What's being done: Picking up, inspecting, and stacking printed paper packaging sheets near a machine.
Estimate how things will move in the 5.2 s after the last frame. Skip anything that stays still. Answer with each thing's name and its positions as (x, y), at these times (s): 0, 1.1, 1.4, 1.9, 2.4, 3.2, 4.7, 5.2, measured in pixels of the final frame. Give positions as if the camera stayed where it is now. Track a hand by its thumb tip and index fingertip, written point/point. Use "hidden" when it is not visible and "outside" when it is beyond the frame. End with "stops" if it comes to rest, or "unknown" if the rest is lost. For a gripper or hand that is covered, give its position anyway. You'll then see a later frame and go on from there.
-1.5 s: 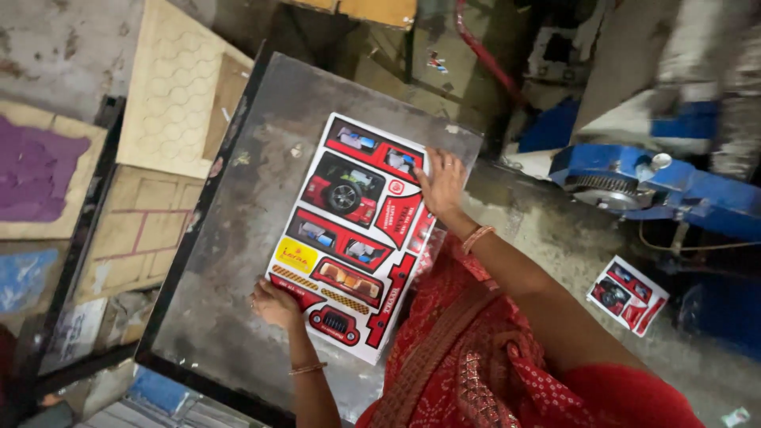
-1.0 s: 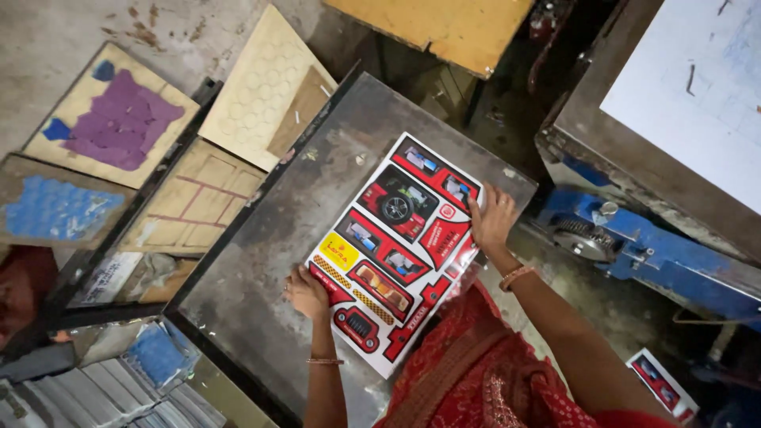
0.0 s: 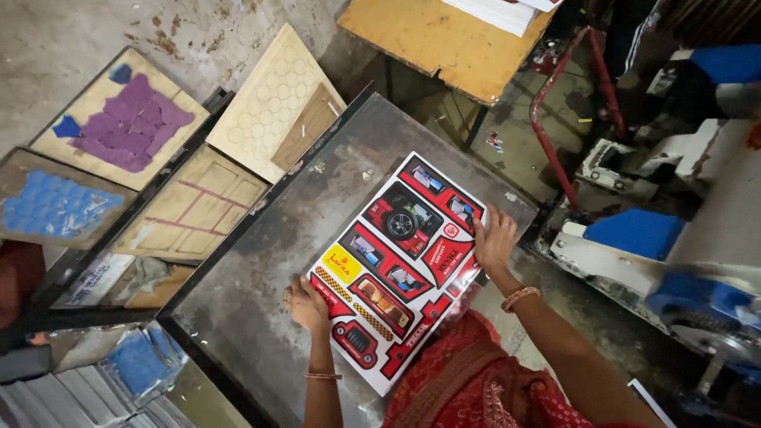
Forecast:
red toy-car printed sheet: hidden (760, 10) (760, 10) (760, 10) hidden hidden (400, 278) (418, 274)
left hand: (305, 278)/(297, 275) (306, 278)/(298, 275) (303, 278)/(296, 278) (303, 280)/(295, 282) (393, 249)/(379, 250) (590, 226)/(588, 222) (307, 289)/(296, 290) (313, 287)/(311, 285)
right hand: (475, 220)/(489, 204) (477, 219)/(492, 204) (478, 218)/(495, 203) (482, 230)/(498, 211) (576, 313)/(577, 306) outside (505, 274)/(497, 224) (524, 263)/(530, 233)

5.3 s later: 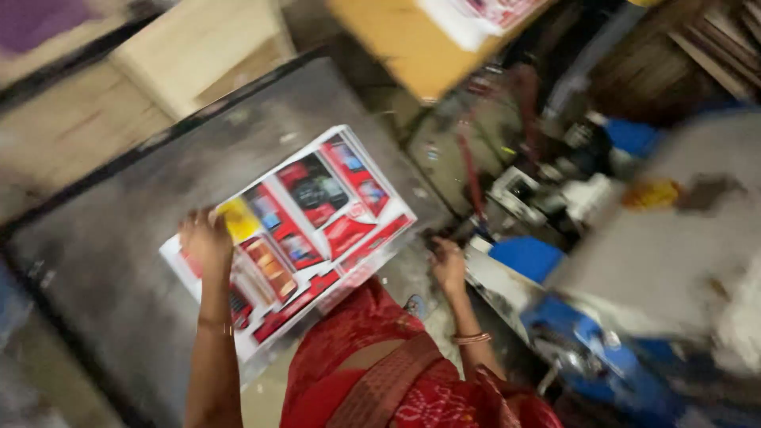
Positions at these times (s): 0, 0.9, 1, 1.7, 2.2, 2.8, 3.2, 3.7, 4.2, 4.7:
red toy-car printed sheet: (291, 238) (316, 237) (316, 237) hidden hidden hidden hidden hidden hidden hidden
red toy-car printed sheet: hidden (618, 183) (509, 178) (282, 239) (287, 237) (280, 229) stops
left hand: (221, 214)/(212, 207) (485, 239)/(486, 231) (439, 216)/(439, 225) (164, 248)/(145, 245) (178, 225)/(180, 220) (460, 273)/(472, 229) (526, 279)/(538, 214) (492, 304)/(502, 236) (445, 293)/(427, 233) (462, 248)/(454, 272)
right hand: (429, 257)/(435, 240) (534, 220)/(559, 210) (461, 255)/(472, 224) (347, 257)/(353, 215) (387, 236)/(399, 201) (467, 256)/(423, 216) (517, 305)/(488, 239) (494, 319)/(488, 237) (429, 249)/(424, 213) (435, 278)/(432, 263)

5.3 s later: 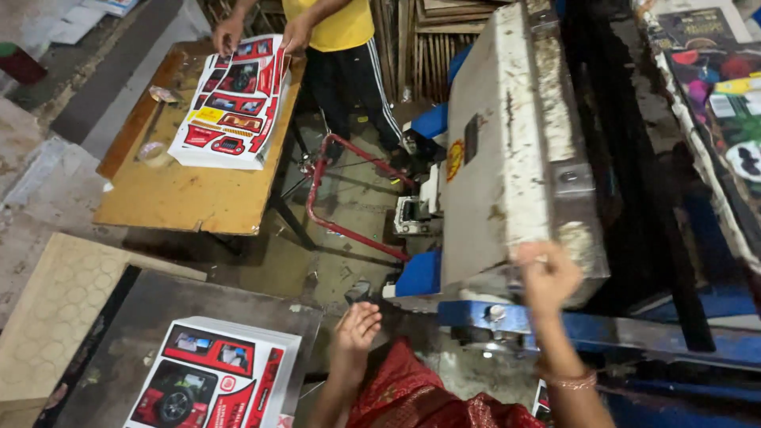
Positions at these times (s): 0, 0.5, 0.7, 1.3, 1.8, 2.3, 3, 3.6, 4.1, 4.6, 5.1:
red toy-car printed sheet: hidden (434, 179) (360, 269) outside outside outside outside hidden hidden hidden hidden
red toy-car printed sheet: (235, 95) (235, 95) (235, 95) (235, 95) hidden hidden (406, 210) outside outside outside outside
left hand: (351, 306)/(367, 306) (360, 303)/(366, 294) (308, 328)/(308, 319) outside outside (236, 363)/(224, 353) (338, 307)/(342, 298) outside outside outside outside
right hand: (532, 249)/(527, 247) (392, 253)/(406, 229) (332, 341)/(325, 314) outside/(224, 406) (278, 382)/(268, 345) (403, 337)/(396, 338) (356, 290)/(366, 277) outside/(232, 409) (261, 398)/(236, 356) (267, 391)/(261, 359) (229, 380)/(242, 348)

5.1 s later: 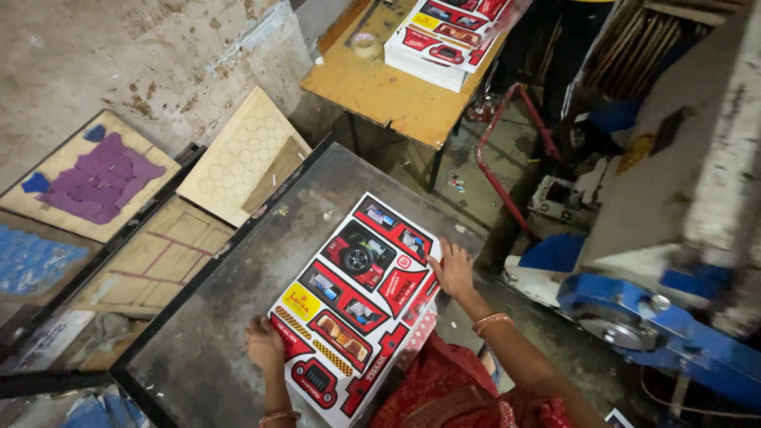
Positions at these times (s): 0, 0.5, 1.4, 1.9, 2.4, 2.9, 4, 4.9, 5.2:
red toy-car printed sheet: (454, 24) (454, 24) hidden hidden hidden (690, 172) (364, 304) (425, 278) (425, 278)
red toy-car printed sheet: hidden (461, 14) (461, 14) (461, 14) (461, 14) (461, 14) hidden hidden (744, 145)
right hand: (427, 257)/(442, 237) (430, 255)/(441, 236) (432, 254)/(442, 236) (467, 277)/(476, 260) outside (564, 222)/(590, 198) (463, 285)/(460, 242) outside (670, 196)/(710, 191)

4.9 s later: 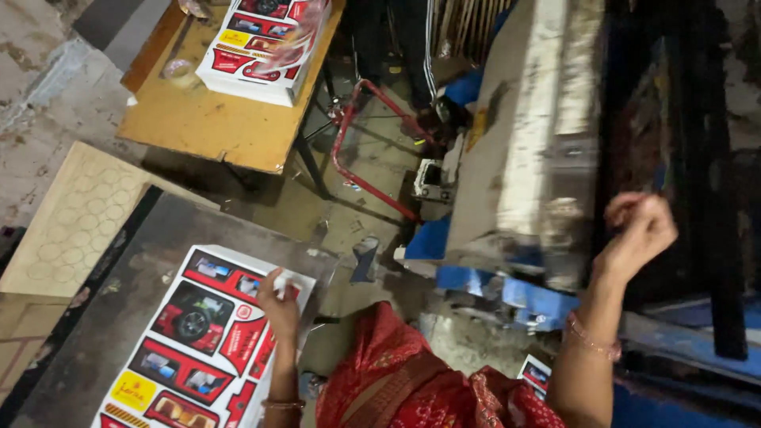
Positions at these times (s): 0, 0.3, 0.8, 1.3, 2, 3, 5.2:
red toy-car printed sheet: hidden (519, 117) (279, 268) (192, 376) (182, 377) (189, 380) hidden
red toy-car printed sheet: (268, 30) (268, 30) (268, 30) hidden hidden (383, 216) (193, 363)
red toy-car printed sheet: hidden (270, 50) (270, 50) (270, 50) (270, 50) (270, 50) (506, 141)
left hand: (289, 280)/(281, 269) (373, 267)/(370, 256) (217, 329)/(224, 335) outside (121, 396)/(102, 395) (344, 242)/(343, 248) (380, 270)/(378, 258)
right hand: (643, 195)/(615, 202) (477, 176)/(505, 165) (334, 292)/(330, 281) (276, 343)/(259, 301) (322, 314)/(321, 287) (356, 277)/(349, 258) (446, 195)/(466, 189)

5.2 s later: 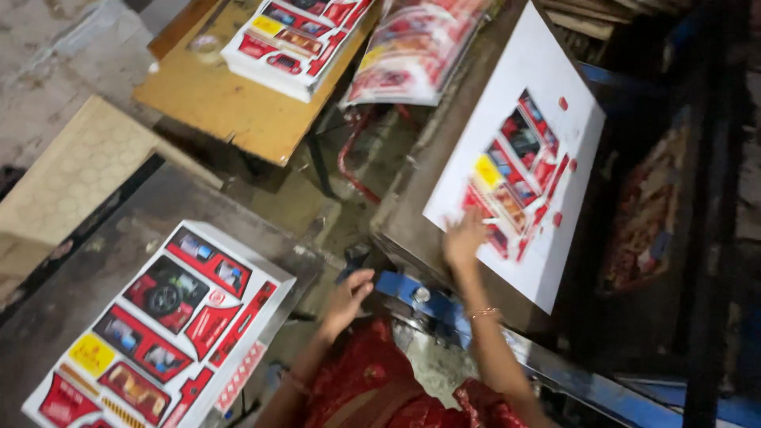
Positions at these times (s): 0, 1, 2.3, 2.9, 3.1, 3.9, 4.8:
red toy-car printed sheet: (517, 176) (166, 354) (143, 356) (143, 356) hidden hidden hidden
red toy-car printed sheet: (416, 45) (416, 45) (416, 45) (267, 274) (130, 364) (128, 368) (142, 330)
left hand: (367, 281)/(367, 268) (33, 406)/(7, 403) (351, 284)/(348, 270) (175, 317)/(168, 324) (49, 407)/(46, 404) (53, 382)/(54, 379) (350, 281)/(350, 269)
right hand: (448, 219)/(468, 216) (239, 328)/(224, 275) (588, 198)/(586, 201) (298, 304)/(297, 287) (230, 334)/(226, 311) (267, 316)/(264, 278) (566, 204)/(570, 201)

